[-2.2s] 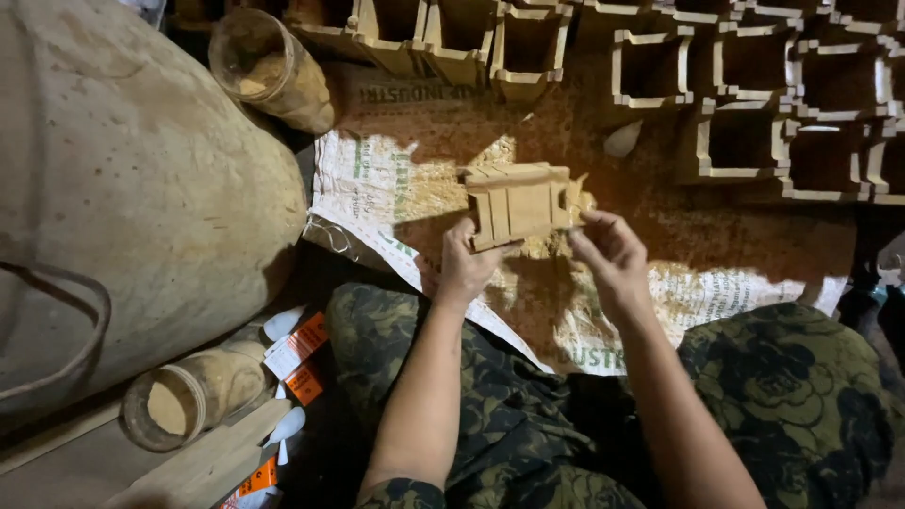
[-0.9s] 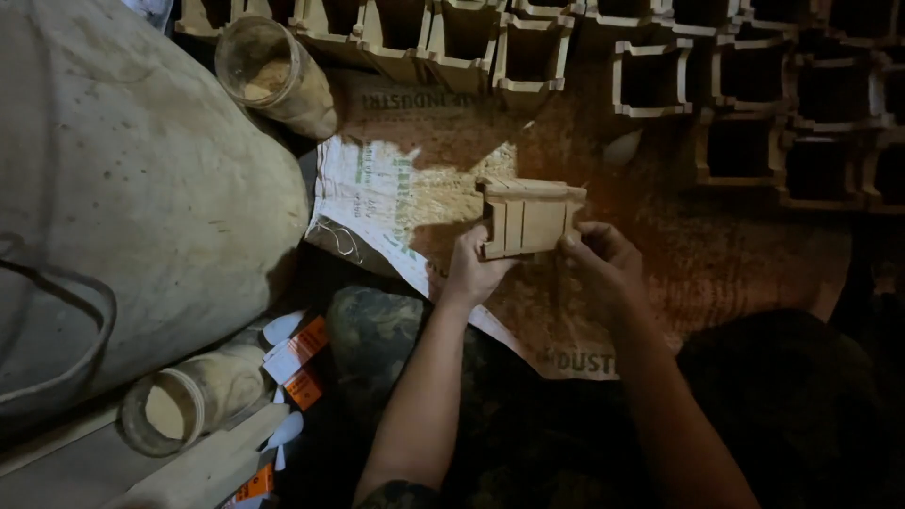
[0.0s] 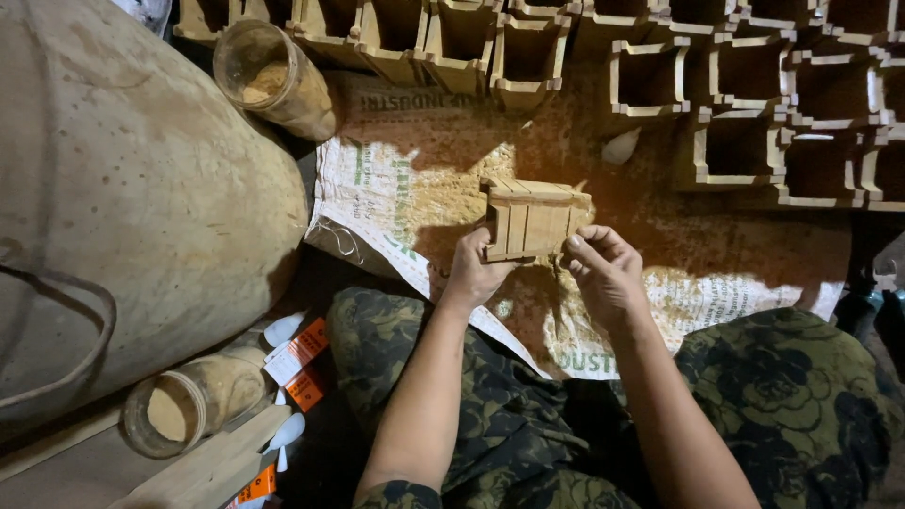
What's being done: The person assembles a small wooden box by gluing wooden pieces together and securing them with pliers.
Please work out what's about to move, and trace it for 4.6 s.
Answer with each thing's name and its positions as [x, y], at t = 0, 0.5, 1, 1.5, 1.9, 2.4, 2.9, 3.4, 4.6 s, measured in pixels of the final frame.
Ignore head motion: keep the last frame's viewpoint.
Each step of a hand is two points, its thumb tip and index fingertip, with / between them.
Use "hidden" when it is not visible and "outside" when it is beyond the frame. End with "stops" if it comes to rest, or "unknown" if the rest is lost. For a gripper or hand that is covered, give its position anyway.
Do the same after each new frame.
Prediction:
small grooved wooden box: [534, 219] [533, 219] [535, 219] [527, 216] [535, 219] [503, 198] [523, 212] [538, 218] [540, 218]
left hand: [523, 261]/[514, 255] [524, 261]/[513, 258] [526, 257]/[512, 258] [517, 255]/[505, 250] [522, 259]/[512, 252] [500, 240]/[479, 240] [529, 243]/[512, 243] [539, 255]/[527, 246] [532, 258]/[520, 254]
right hand: [571, 238]/[580, 232] [566, 242]/[579, 232] [555, 244]/[577, 231] [573, 242]/[586, 226] [555, 244]/[578, 225] [564, 274]/[559, 258] [576, 243]/[581, 238] [564, 240]/[591, 223] [552, 252]/[579, 224]

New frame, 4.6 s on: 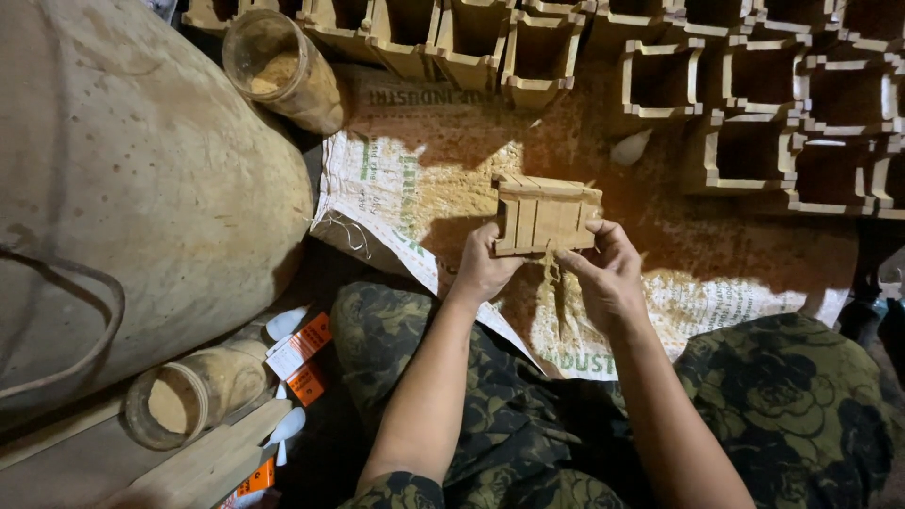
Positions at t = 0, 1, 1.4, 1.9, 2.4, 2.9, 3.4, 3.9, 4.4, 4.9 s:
small grooved wooden box: [546, 216] [548, 219] [546, 218] [550, 222] [505, 189] [532, 204] [545, 212] [540, 210] [545, 209] [555, 215]
left hand: [536, 257]/[525, 253] [531, 255]/[522, 250] [537, 253]/[526, 252] [539, 254]/[529, 254] [515, 229]/[500, 223] [528, 241]/[515, 229] [526, 248]/[524, 246] [530, 238]/[525, 241] [531, 238]/[527, 240] [539, 244]/[530, 245]
right hand: [558, 251]/[585, 224] [554, 245]/[588, 228] [540, 253]/[586, 227] [545, 243]/[585, 230] [577, 268]/[580, 251] [587, 263]/[583, 255] [552, 247]/[552, 245] [554, 255]/[537, 232] [545, 267]/[524, 237] [550, 245]/[538, 234]

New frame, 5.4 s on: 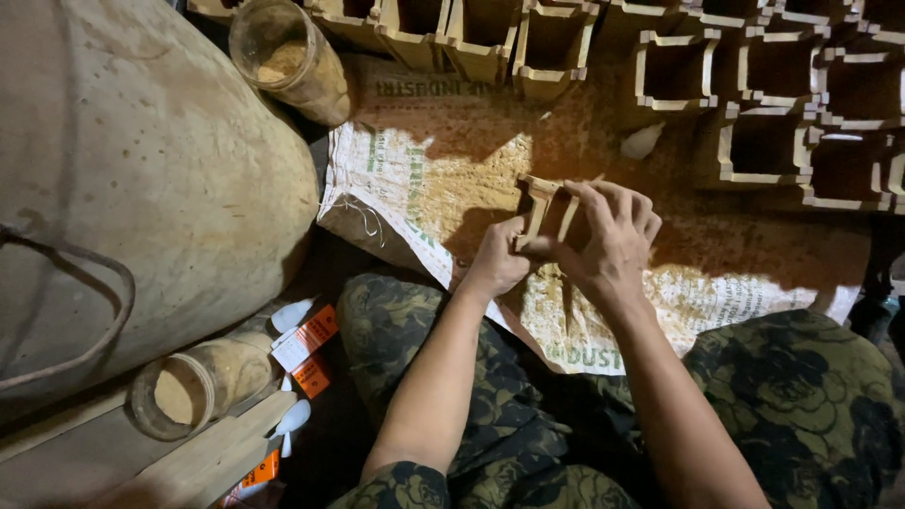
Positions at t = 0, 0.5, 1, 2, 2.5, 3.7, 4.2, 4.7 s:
small grooved wooden box: [563, 216] [552, 208] [539, 198] [571, 218] [569, 219] [566, 211] stops
left hand: [550, 255]/[548, 246] [543, 241]/[533, 237] [541, 232]/[528, 222] [542, 258]/[542, 252] [560, 257]/[557, 250] [559, 247]/[548, 229] [559, 247]/[549, 226] [555, 250]/[548, 233]
right hand: [546, 248]/[569, 184] [602, 207]/[627, 189] [568, 265]/[575, 269] [539, 246]/[564, 235] [550, 228]/[566, 229] [628, 226]/[628, 226] [605, 244]/[622, 217] [584, 233]/[607, 217]

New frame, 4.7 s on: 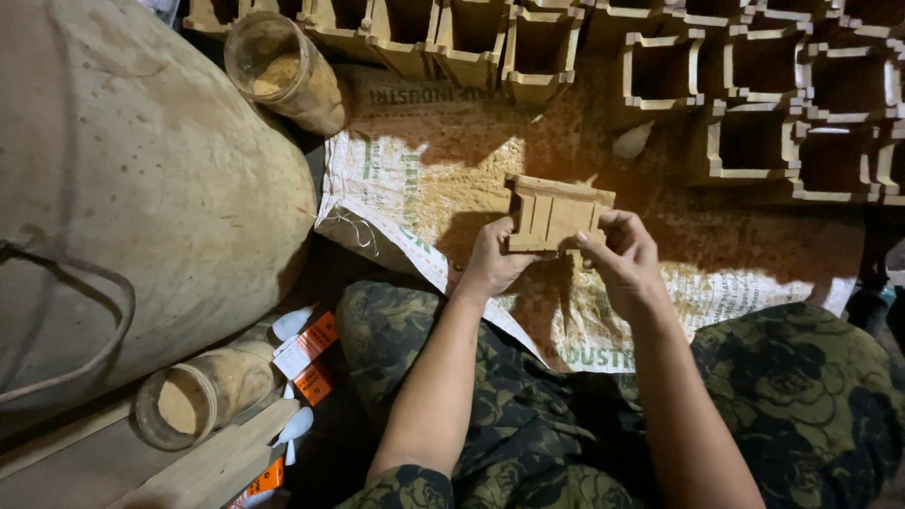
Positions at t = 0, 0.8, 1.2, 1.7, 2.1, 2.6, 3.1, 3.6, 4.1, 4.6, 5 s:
small grooved wooden box: [559, 216] [562, 216] [560, 218] [562, 221] [521, 190] [543, 206] [553, 212] [557, 216] stops
left hand: [551, 253]/[544, 237] [550, 251]/[545, 237] [541, 253]/[548, 241] [534, 259]/[540, 248] [525, 225]/[511, 219] [548, 239]/[532, 228] [542, 248]/[526, 240] [544, 250]/[532, 246] [543, 249]/[536, 241] [548, 251]/[537, 237] [548, 256]/[542, 245]
right hand: [579, 236]/[602, 219] [559, 250]/[615, 201] [545, 239]/[622, 185] [543, 247]/[618, 191] [596, 254]/[600, 236] [597, 271]/[592, 261] [602, 237]/[603, 238] [598, 239]/[613, 229] [602, 242]/[615, 227] [595, 246]/[608, 225] [577, 240]/[599, 226]

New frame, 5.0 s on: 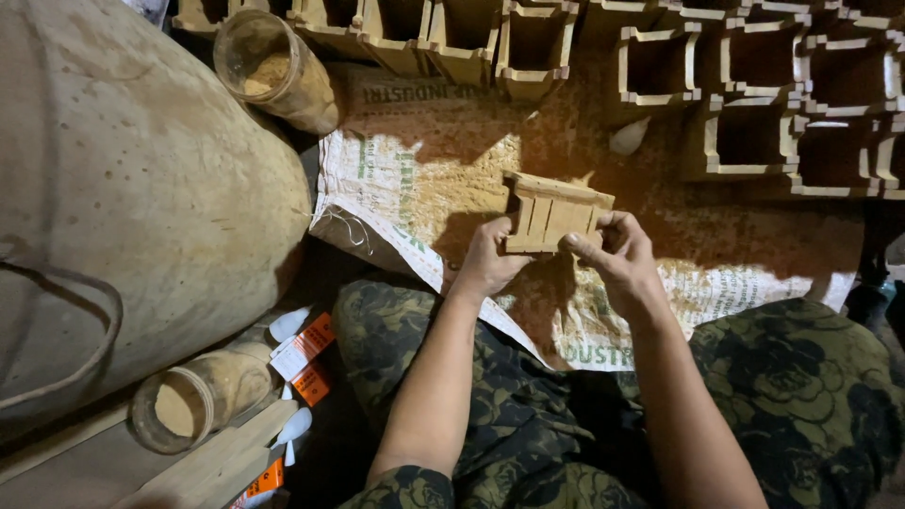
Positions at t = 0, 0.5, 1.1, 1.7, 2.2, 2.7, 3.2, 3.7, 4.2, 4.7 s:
small grooved wooden box: [556, 216] [537, 203] [550, 210] [556, 211] [554, 211] [556, 214] [554, 210] [552, 209] [533, 195] [537, 198]
left hand: [545, 253]/[539, 242] [541, 232]/[528, 226] [547, 246]/[535, 230] [544, 247]/[535, 234] [545, 250]/[536, 237] [545, 251]/[538, 240] [545, 249]/[537, 235] [547, 242]/[539, 226] [538, 227]/[522, 221] [521, 239]/[505, 232]
right hand: [574, 237]/[597, 222] [561, 274]/[559, 272] [563, 238]/[575, 236] [564, 236]/[592, 216] [564, 245]/[599, 213] [559, 247]/[602, 214] [572, 247]/[603, 213] [589, 240]/[607, 206] [587, 230]/[606, 206] [572, 268]/[568, 261]

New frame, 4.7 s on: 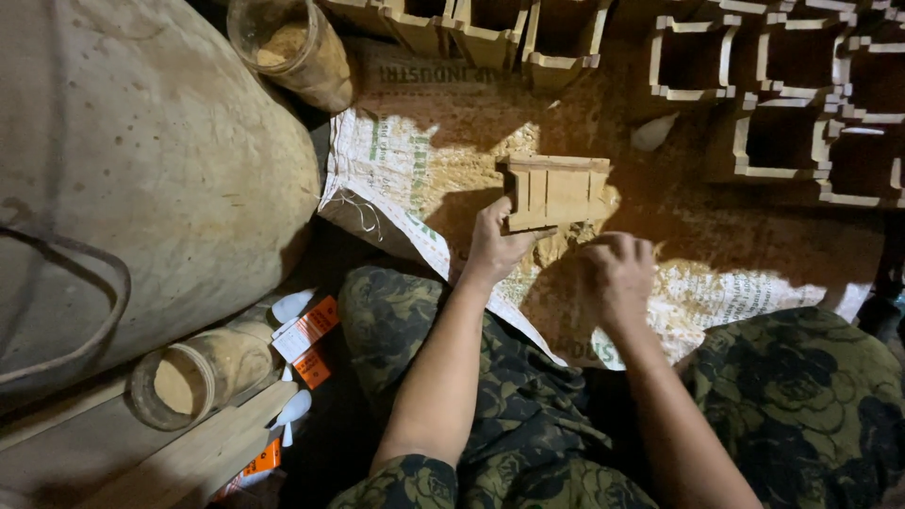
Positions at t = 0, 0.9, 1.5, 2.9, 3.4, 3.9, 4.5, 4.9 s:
small grooved wooden box: [554, 192] [572, 209] [564, 202] [574, 205] [576, 208] [576, 206] [573, 203] [560, 191]
left hand: [535, 233]/[520, 225] [548, 243]/[551, 238] [558, 235]/[544, 228] [556, 240]/[550, 237] [555, 246]/[554, 241] [552, 248]/[547, 242] [563, 239]/[551, 231] [559, 227]/[544, 225]
right hand: [582, 265]/[579, 258] [554, 238]/[576, 225] [607, 208]/[618, 203] [548, 231]/[562, 220] [554, 213]/[573, 209] [560, 216]/[583, 210] [577, 226]/[627, 202] [599, 216]/[629, 194]

